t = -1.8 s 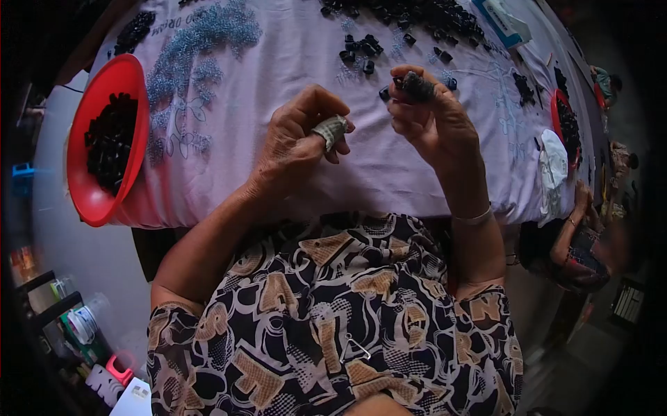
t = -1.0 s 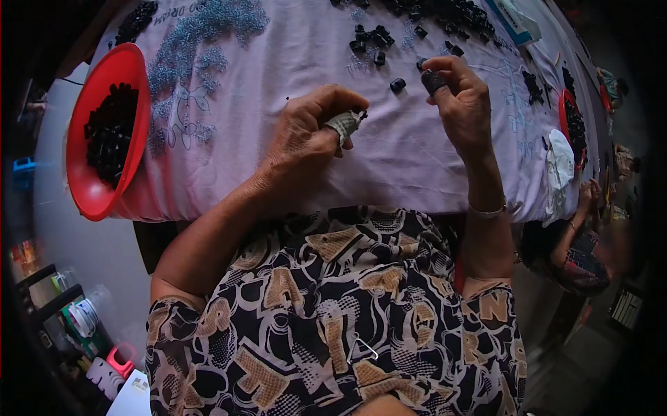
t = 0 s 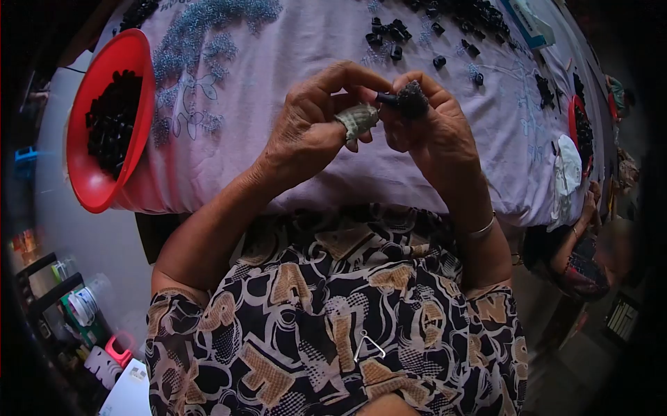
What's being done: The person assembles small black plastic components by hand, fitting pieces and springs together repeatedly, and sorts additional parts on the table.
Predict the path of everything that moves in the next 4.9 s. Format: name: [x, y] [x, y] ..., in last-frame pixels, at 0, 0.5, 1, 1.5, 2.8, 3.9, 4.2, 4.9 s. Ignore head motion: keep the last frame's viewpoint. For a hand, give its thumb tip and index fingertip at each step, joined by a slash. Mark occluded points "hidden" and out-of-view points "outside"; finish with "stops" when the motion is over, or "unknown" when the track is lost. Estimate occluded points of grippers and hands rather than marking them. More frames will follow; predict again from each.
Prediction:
small black plastic piece: [385, 99] [366, 92] [360, 89] [359, 88] [343, 75] [350, 81] [348, 80] hidden
small black plastic cap: [420, 81] [420, 81] [402, 102] [408, 94] [388, 114] stops
small tangle of metal springs: hidden hidden hidden hidden hidden [418, 91] [414, 88] [395, 92]
left hand: [365, 116]/[386, 92] [350, 100]/[365, 82] [345, 106]/[372, 88] [342, 105]/[367, 86] [323, 88]/[347, 71] [328, 91]/[355, 77] [336, 88]/[353, 76] [348, 85]/[365, 79]
right hand: [420, 95]/[394, 89] [434, 86]/[432, 71] [418, 100]/[409, 87] [431, 97]/[420, 83] [428, 91]/[419, 73] [435, 98]/[434, 93] [434, 105]/[427, 99] [423, 101]/[404, 97]

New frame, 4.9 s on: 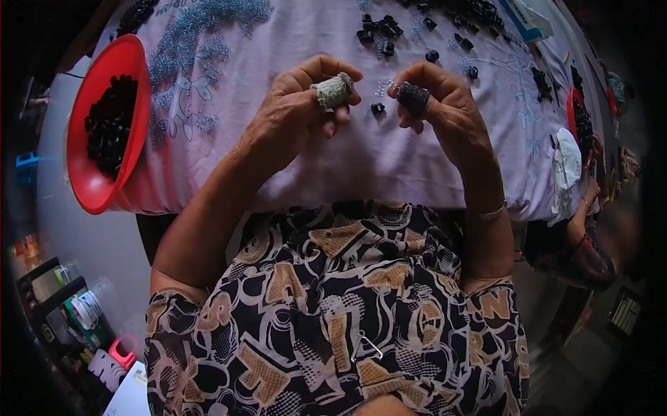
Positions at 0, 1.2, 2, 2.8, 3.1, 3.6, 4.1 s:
small tangle of metal springs: [385, 86] [370, 94] [373, 102] [377, 102] [376, 100] stops
left hand: [337, 82]/[355, 75] [353, 111]/[355, 103] [356, 117]/[356, 104] [365, 117]/[379, 91] [361, 116]/[375, 92] [361, 118]/[371, 105] [358, 112]/[360, 96]
right hand: [412, 94]/[395, 91] [388, 95]/[376, 100] [395, 101]/[384, 119] [405, 92]/[392, 130] [414, 91]/[389, 126] [409, 94]/[388, 126] [400, 101]/[388, 111]

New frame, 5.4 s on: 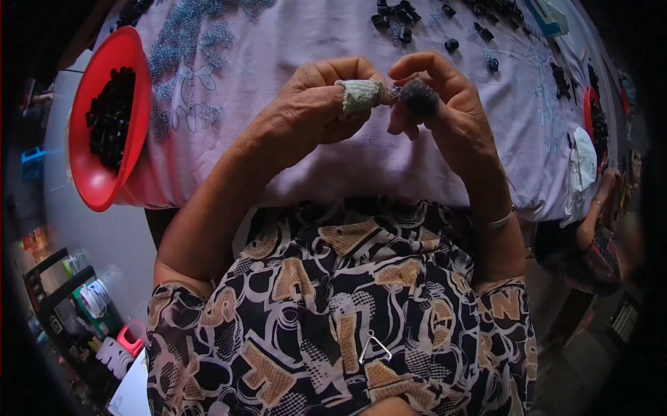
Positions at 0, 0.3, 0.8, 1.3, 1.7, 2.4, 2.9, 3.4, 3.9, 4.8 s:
left hand: [375, 84]/[383, 97] [372, 82]/[381, 92] [372, 90]/[379, 92] [373, 99]/[378, 91] [369, 102]/[373, 77] [358, 101]/[379, 88] [363, 105]/[380, 94] [374, 97]/[384, 91] [375, 99]/[383, 82] [379, 111]/[385, 115]
right hand: [414, 86]/[396, 78] [396, 107]/[391, 85] [429, 85]/[393, 102] [415, 87]/[388, 106] [419, 81]/[397, 111] [420, 79]/[396, 86] [397, 100]/[390, 81] [394, 97]/[393, 90] [408, 99]/[389, 85] [413, 100]/[409, 92]

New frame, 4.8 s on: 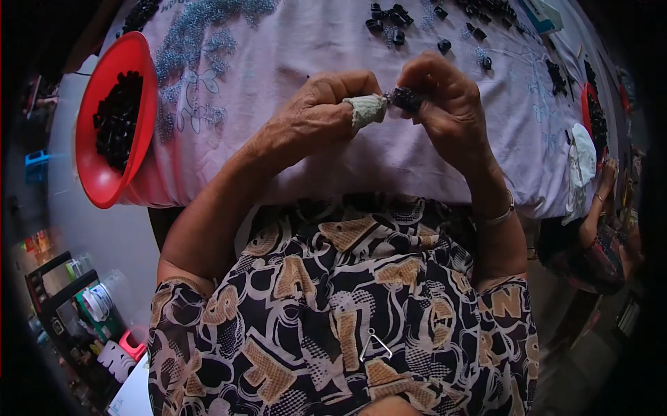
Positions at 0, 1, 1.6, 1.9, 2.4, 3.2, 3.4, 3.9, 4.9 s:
small tangle of metal springs: [388, 98] [389, 96] [391, 82] [408, 66] hidden hidden hidden hidden hidden
left hand: [370, 106]/[378, 112] [366, 101]/[368, 104] [359, 96]/[363, 71] [358, 100]/[375, 89] [375, 137]/[384, 117] [358, 114]/[364, 90] [363, 119]/[368, 91] [369, 122]/[370, 96] [380, 149]/[389, 116]
right hand: [406, 98]/[401, 90] [407, 104]/[406, 99] [412, 87]/[406, 82] [433, 71]/[422, 58] [335, 26]/[330, 33] [216, 27]/outside unknown

